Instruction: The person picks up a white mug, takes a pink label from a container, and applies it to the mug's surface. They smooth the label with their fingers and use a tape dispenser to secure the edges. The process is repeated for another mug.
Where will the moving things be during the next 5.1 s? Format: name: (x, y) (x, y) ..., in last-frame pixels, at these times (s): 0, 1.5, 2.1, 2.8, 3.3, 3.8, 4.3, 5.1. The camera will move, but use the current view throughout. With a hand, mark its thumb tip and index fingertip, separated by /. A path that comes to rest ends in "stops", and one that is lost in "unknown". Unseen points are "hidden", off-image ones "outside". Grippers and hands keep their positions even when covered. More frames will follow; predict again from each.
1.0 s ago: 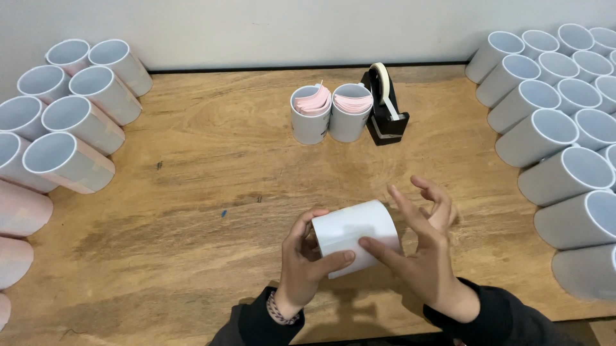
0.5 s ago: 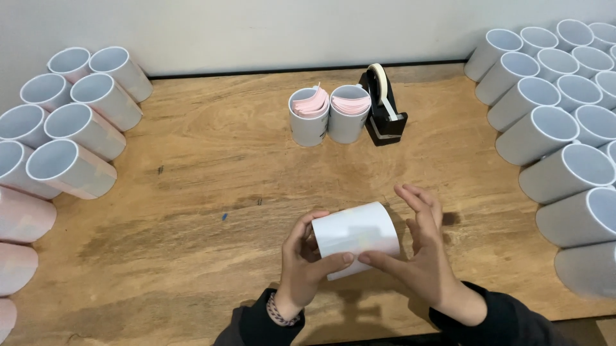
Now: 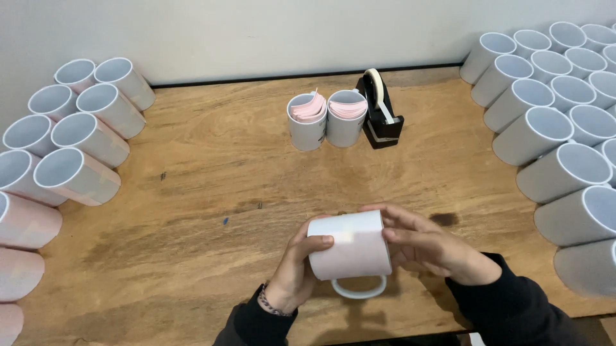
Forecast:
white mug wrapped in pink label: (348, 246) (359, 225) (354, 219) (357, 222) (318, 247) (301, 273) (300, 269) (308, 266)
left hand: (329, 238)/(333, 217) (360, 272)/(318, 203) (352, 267)/(314, 196) (350, 271)/(316, 194) (298, 252)/(320, 218) (255, 267)/(346, 224) (259, 268)/(309, 221) (307, 299)/(281, 228)
right hand: (384, 232)/(358, 214) (395, 249)/(384, 227) (394, 241)/(377, 231) (384, 256)/(388, 233) (353, 305)/(356, 261) (338, 314)/(337, 291) (333, 314)/(343, 286) (340, 318)/(346, 248)

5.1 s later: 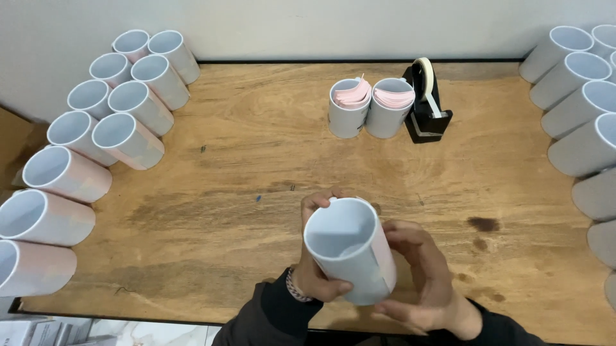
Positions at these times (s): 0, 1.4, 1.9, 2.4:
white mug wrapped in pink label: (350, 250) (123, 180) (111, 181) (106, 179)
left hand: (349, 280)/(328, 208) (134, 201)/(88, 181) (125, 198)/(78, 183) (116, 198)/(79, 186)
right hand: (376, 305)/(388, 237) (139, 207)/(131, 162) (126, 209)/(121, 162) (117, 200)/(115, 160)

